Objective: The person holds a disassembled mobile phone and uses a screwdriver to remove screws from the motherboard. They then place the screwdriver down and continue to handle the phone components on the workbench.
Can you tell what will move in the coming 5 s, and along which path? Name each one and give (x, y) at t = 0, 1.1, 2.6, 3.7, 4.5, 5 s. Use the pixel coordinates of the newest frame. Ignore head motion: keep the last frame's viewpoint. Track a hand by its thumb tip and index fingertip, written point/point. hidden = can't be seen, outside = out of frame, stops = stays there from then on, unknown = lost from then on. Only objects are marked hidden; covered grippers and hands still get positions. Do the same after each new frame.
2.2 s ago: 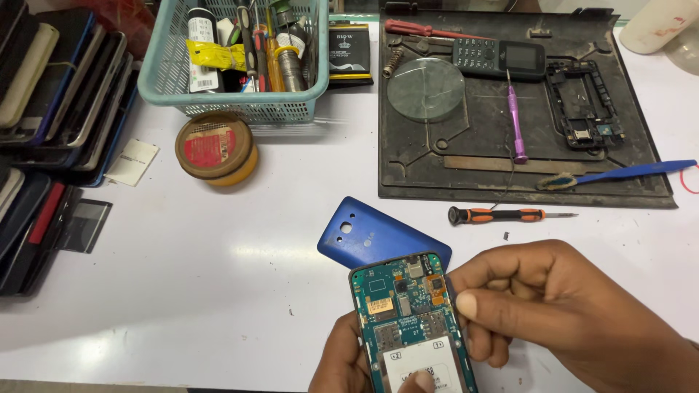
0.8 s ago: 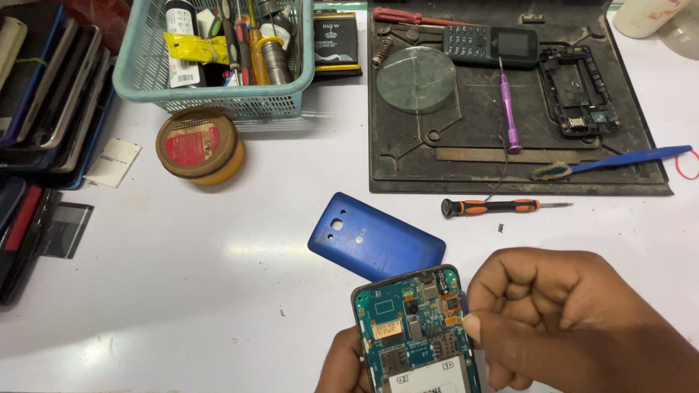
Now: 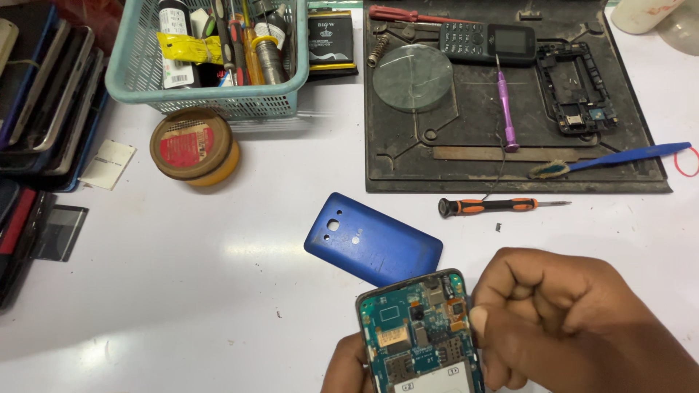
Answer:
opened phone with green circuit board: (424, 351) (357, 308) (399, 319) (419, 330) stops
tiny blue side button: hidden (458, 308) (457, 281) (466, 273) stops
left hand: (427, 365)/(397, 318) (363, 326)/(336, 287) (404, 324)/(379, 281) (425, 339)/(394, 291) (426, 341)/(394, 287) (428, 342)/(392, 293)
right hand: (484, 328)/(494, 318) (469, 320)/(476, 315) (469, 288)/(462, 286) (474, 282)/(480, 289) (480, 280)/(487, 293) (474, 280)/(481, 294)

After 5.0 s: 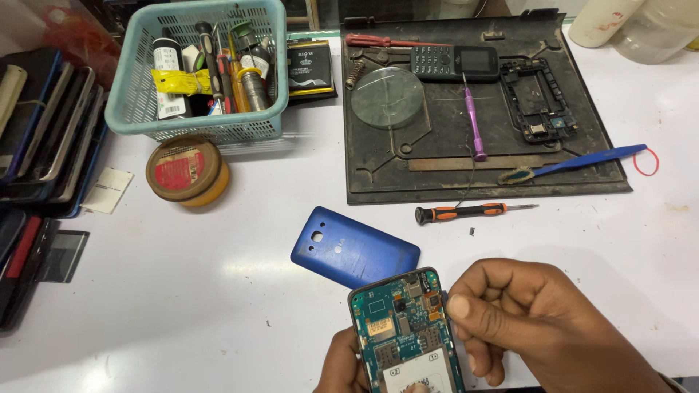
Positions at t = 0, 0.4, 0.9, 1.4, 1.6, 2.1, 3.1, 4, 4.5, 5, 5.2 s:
opened phone with green circuit board: (408, 349) (411, 350) (410, 361) (418, 363) (417, 356) (413, 351) (415, 356) (420, 359) stops
tiny blue side button: (446, 297) (445, 297) (447, 308) (449, 305) (450, 304) (452, 301) (452, 306) (456, 310) stops
right hand: (455, 301)/(463, 315) (455, 304)/(462, 312) (455, 319)/(453, 316) (463, 326)/(469, 333) (462, 314)/(460, 326) (465, 311)/(461, 315) (463, 319)/(466, 318) (461, 325)/(470, 326) (465, 326)/(467, 319) (463, 321)/(468, 325) (465, 321)/(471, 327)

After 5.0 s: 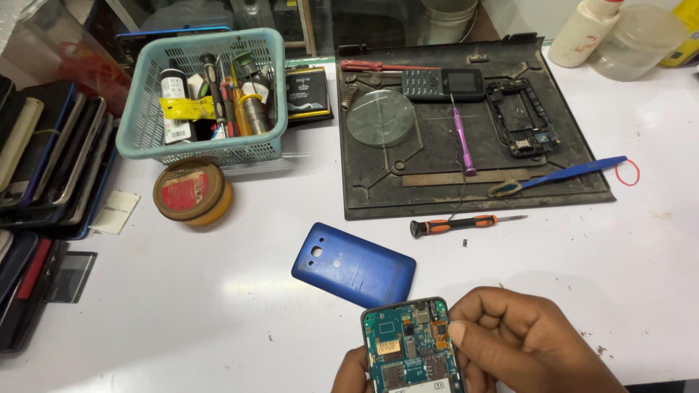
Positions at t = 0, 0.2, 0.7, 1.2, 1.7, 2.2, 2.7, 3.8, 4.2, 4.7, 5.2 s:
opened phone with green circuit board: (413, 371) (414, 371) (413, 370) (415, 367) (415, 365) (356, 360) (312, 357) (378, 332) (377, 330) (317, 335) (398, 337)
blue phone back cover: (354, 266) (354, 266) (354, 266) (354, 266) (354, 266) (354, 266) (353, 270) (445, 295) (477, 263) (337, 269) (324, 261)
tiny blue side button: (451, 324) (451, 324) (452, 323) (454, 321) (403, 314) (363, 309) (330, 304) (386, 278) (380, 274) (408, 288) (442, 304)
right hand: (455, 332)/(460, 335) (456, 332)/(463, 337) (457, 336)/(458, 331) (460, 334)/(459, 329) (453, 323)/(456, 330) (452, 306)/(440, 302) (381, 326)/(389, 248) (484, 344)/(481, 281) (489, 320)/(515, 259) (366, 326)/(372, 260) (469, 235)/(458, 218)

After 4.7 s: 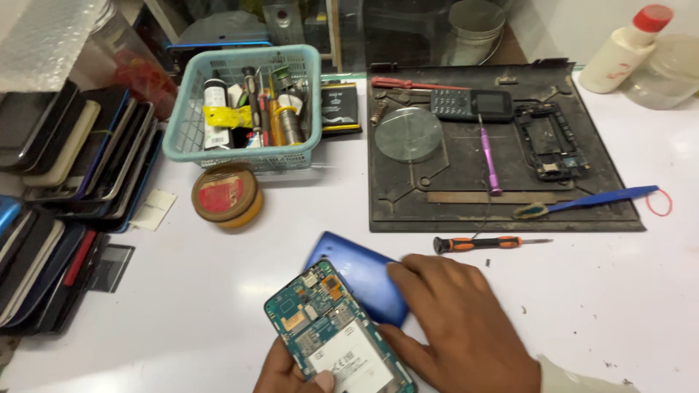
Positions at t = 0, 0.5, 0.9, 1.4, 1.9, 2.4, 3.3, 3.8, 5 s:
opened phone with green circuit board: (339, 336) (419, 344) (431, 331) (413, 351) (470, 334) (481, 321) (512, 307) (494, 314) (478, 296)
blue phone back cover: (363, 275) (341, 260) stops
orange and black screwdriver: (488, 243) (480, 243) (531, 236) (509, 246) (595, 248) (642, 284) (629, 280) (634, 277) (600, 214)
tiny blue side button: (429, 298) (462, 316) (466, 292) (484, 302) (506, 314) (527, 327) (531, 326) (533, 326) (525, 314)
left hand: (327, 368)/(313, 320) (410, 354)/(393, 301) (422, 351)/(405, 300) (406, 368)/(389, 322) (448, 345)/(438, 299) (483, 365)/(454, 281) (535, 322)/(497, 245) (519, 371)/(470, 261) (464, 343)/(440, 264)
right hand: (391, 330)/(400, 269) (492, 252)/(483, 235) (547, 245)/(535, 228) (520, 252)/(514, 235) (599, 265)/(597, 241) (645, 294)/(638, 274) (637, 286)/(615, 267) (640, 282)/(634, 263) (600, 224)/(612, 206)

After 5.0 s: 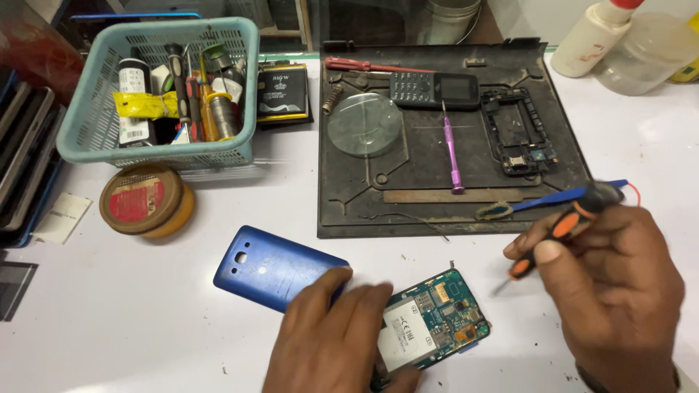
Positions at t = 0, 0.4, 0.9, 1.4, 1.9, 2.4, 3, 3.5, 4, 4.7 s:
opened phone with green circuit board: (421, 325) (438, 321) (431, 303) (444, 285) (440, 282) (435, 278) (434, 279) (432, 278) (440, 280) (427, 269)
orange and black screwdriver: (552, 239) (560, 214) (570, 215) (608, 211) (581, 233) (574, 196) (589, 223) (578, 230) (588, 195) (494, 218)
tiny blue side button: (469, 348) (477, 350) (472, 327) hidden hidden hidden hidden hidden hidden hidden
left hand: (404, 380)/(380, 289) (427, 367)/(404, 291) (417, 309)/(422, 277) (419, 292)/(421, 274) (422, 287)/(424, 266) (420, 277)/(430, 256) (418, 275)/(425, 253) (415, 277)/(423, 256) (418, 276)/(429, 251) (412, 264)/(415, 227)
right hand: (551, 250)/(565, 229) (565, 214)/(569, 197) (572, 216)/(582, 201) (615, 211)/(621, 190) (535, 239)/(535, 223) (532, 226)/(523, 205) (532, 237)/(528, 213) (515, 241)/(513, 219) (547, 215)/(535, 196) (486, 246)/(479, 244)

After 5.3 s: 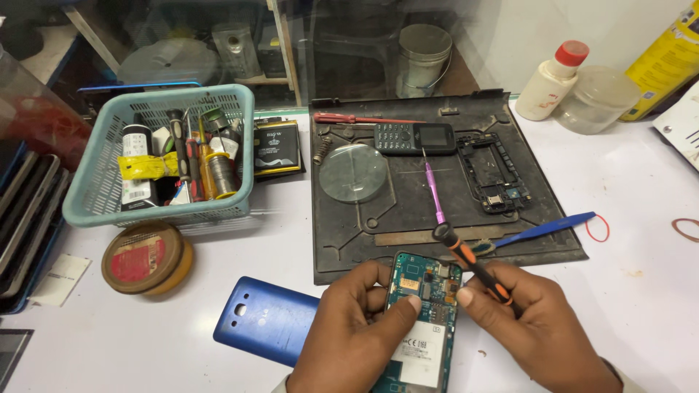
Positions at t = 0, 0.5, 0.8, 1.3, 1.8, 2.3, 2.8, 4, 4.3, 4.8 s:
opened phone with green circuit board: (418, 327) (401, 301) (398, 280) (456, 347) (412, 320) (408, 317) (407, 316) (414, 312) (406, 308) (389, 293)
orange and black screwdriver: (481, 273) (482, 277) (488, 265) (494, 268) (575, 265) (568, 308) (563, 313) (568, 269) (574, 290) (556, 321)
left hand: (416, 301)/(419, 288) (369, 272)/(367, 239) (368, 262)/(359, 238) (439, 357)/(445, 328) (424, 308)/(411, 262) (420, 305)/(405, 258) (419, 303)/(404, 258) (423, 300)/(407, 256) (416, 298)/(397, 253) (399, 280)/(376, 243)
right hand: (466, 299)/(470, 303) (468, 295)/(473, 301) (483, 289)/(479, 306) (498, 285)/(483, 300) (534, 279)/(509, 270) (500, 313)/(486, 299) (486, 317)/(480, 300) (525, 283)/(502, 265) (517, 300)/(504, 286) (485, 321)/(481, 314)

